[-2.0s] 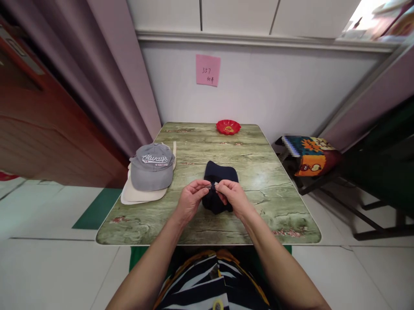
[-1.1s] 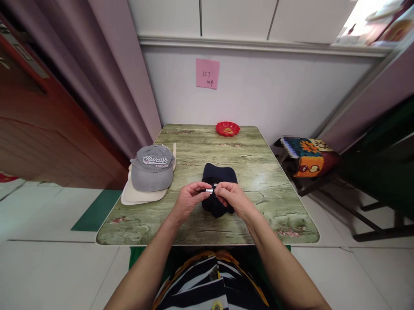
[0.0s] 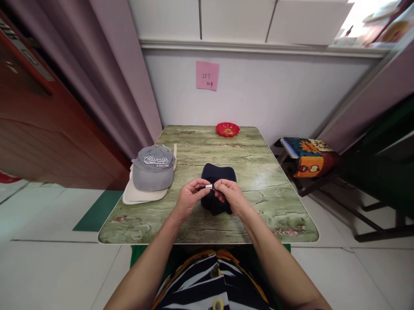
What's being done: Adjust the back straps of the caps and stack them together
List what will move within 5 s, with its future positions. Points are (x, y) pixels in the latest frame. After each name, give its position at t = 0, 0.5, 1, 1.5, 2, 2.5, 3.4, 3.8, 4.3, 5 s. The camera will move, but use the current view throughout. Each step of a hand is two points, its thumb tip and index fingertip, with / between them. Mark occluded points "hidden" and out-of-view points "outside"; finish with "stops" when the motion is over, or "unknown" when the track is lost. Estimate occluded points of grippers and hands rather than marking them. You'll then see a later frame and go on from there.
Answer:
left hand: (211, 190)/(209, 185) (211, 191)/(211, 187) (211, 191)/(211, 187) (211, 192)/(210, 186) (208, 186)/(209, 185) (208, 192)/(208, 187) (207, 189)/(204, 186) (210, 194)/(204, 190) (210, 195)/(211, 191) (200, 188)/(203, 185)
right hand: (215, 186)/(215, 190) (214, 188)/(215, 192) (214, 188)/(214, 193) (215, 190)/(217, 191) (216, 186)/(215, 189) (214, 185)/(214, 189) (212, 185)/(213, 190) (213, 184)/(214, 190) (215, 183)/(215, 188) (207, 189)/(208, 194)

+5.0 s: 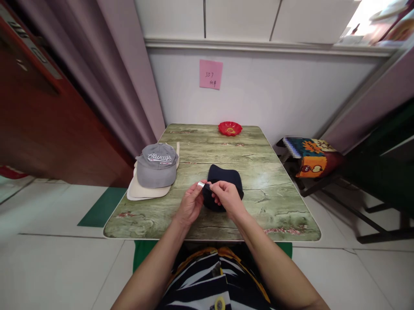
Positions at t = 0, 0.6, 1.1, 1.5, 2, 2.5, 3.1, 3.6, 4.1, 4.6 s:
navy blue baseball cap: (223, 185) (224, 186) (224, 186) (224, 187) (223, 189) (223, 189) (222, 187) (216, 169) (217, 171) (220, 175)
left hand: (202, 185)/(205, 182) (205, 187)/(205, 181) (205, 188)/(207, 183) (208, 190)/(209, 185) (209, 190)/(209, 185) (209, 187)/(212, 185) (212, 178)/(210, 181) (211, 151)/(207, 157) (202, 159)/(200, 165) (213, 166)/(210, 172)
right hand: (210, 186)/(211, 191) (211, 186)/(212, 192) (210, 186)/(211, 192) (208, 186)/(215, 187) (214, 190)/(217, 182) (213, 189)/(218, 183) (211, 185)/(212, 183) (210, 158)/(208, 156) (229, 202)/(231, 197) (223, 187)/(222, 178)

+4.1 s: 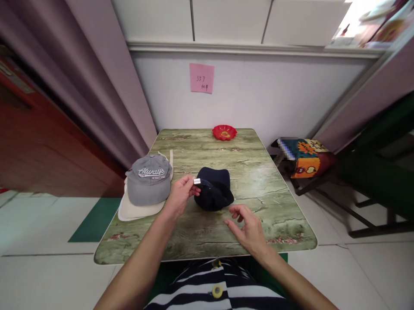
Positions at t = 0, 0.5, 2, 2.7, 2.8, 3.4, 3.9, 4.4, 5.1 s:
left hand: (198, 176)/(196, 182) (209, 183)/(206, 189) (196, 184)/(194, 189) (201, 187)/(200, 189) (200, 188)/(201, 191) (201, 194)/(202, 195) (207, 195)/(200, 193) (207, 196)/(200, 194) (206, 191)/(202, 188)
right hand: (227, 223)/(229, 217) (220, 203)/(219, 192) (202, 191)/(203, 187) (214, 196)/(218, 200) (217, 188)/(220, 196) (216, 184)/(219, 191) (209, 193)/(211, 198) (208, 195)/(208, 195) (211, 191)/(211, 194)

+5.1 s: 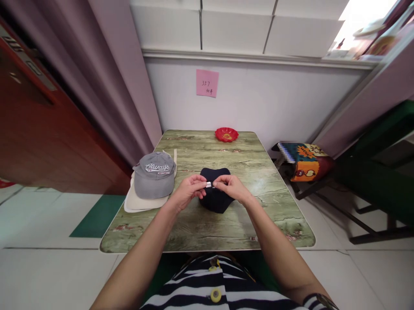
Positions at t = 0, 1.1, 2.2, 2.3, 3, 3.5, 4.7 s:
left hand: (209, 184)/(206, 182) (209, 180)/(208, 183) (213, 182)/(210, 186) (214, 182)/(210, 186) (213, 188)/(210, 190) (211, 186)/(206, 185) (211, 187)/(209, 190)

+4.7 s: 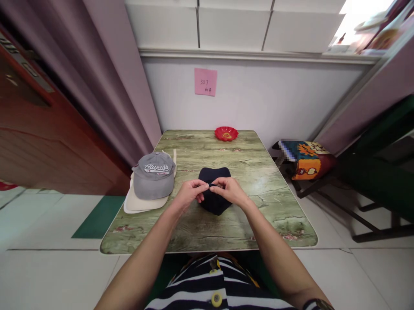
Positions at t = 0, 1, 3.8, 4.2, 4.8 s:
navy blue baseball cap: (215, 189) (216, 188) (200, 182) (206, 187) (215, 188)
left hand: (211, 186)/(208, 189) (212, 186)/(208, 189) (187, 170)/(194, 167) (185, 170)/(198, 164) (193, 170)/(211, 165)
right hand: (211, 189)/(211, 190) (217, 178)/(222, 190) (220, 176)/(216, 175) (230, 174)/(220, 173) (248, 170)/(229, 168)

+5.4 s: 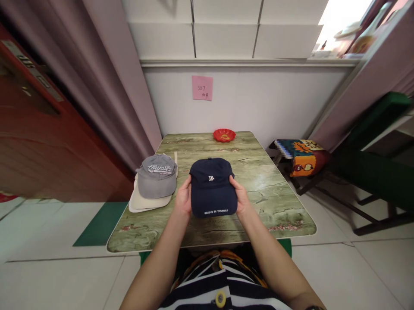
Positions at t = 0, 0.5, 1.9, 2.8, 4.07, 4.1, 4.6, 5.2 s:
navy blue baseball cap: (212, 185) (212, 197) (245, 163) stops
left hand: (193, 177)/(204, 172) (195, 188)/(203, 184) (200, 188)/(201, 190) (200, 188)/(202, 190) (200, 190)/(203, 192) (200, 190)/(203, 192) (143, 184)/(131, 185) (157, 178)/(153, 177)
right hand: (226, 177)/(219, 179) (231, 192)/(226, 191) (255, 177)/(256, 177) (258, 182)/(261, 182) (234, 193)/(234, 196) (232, 194)/(232, 198) stops

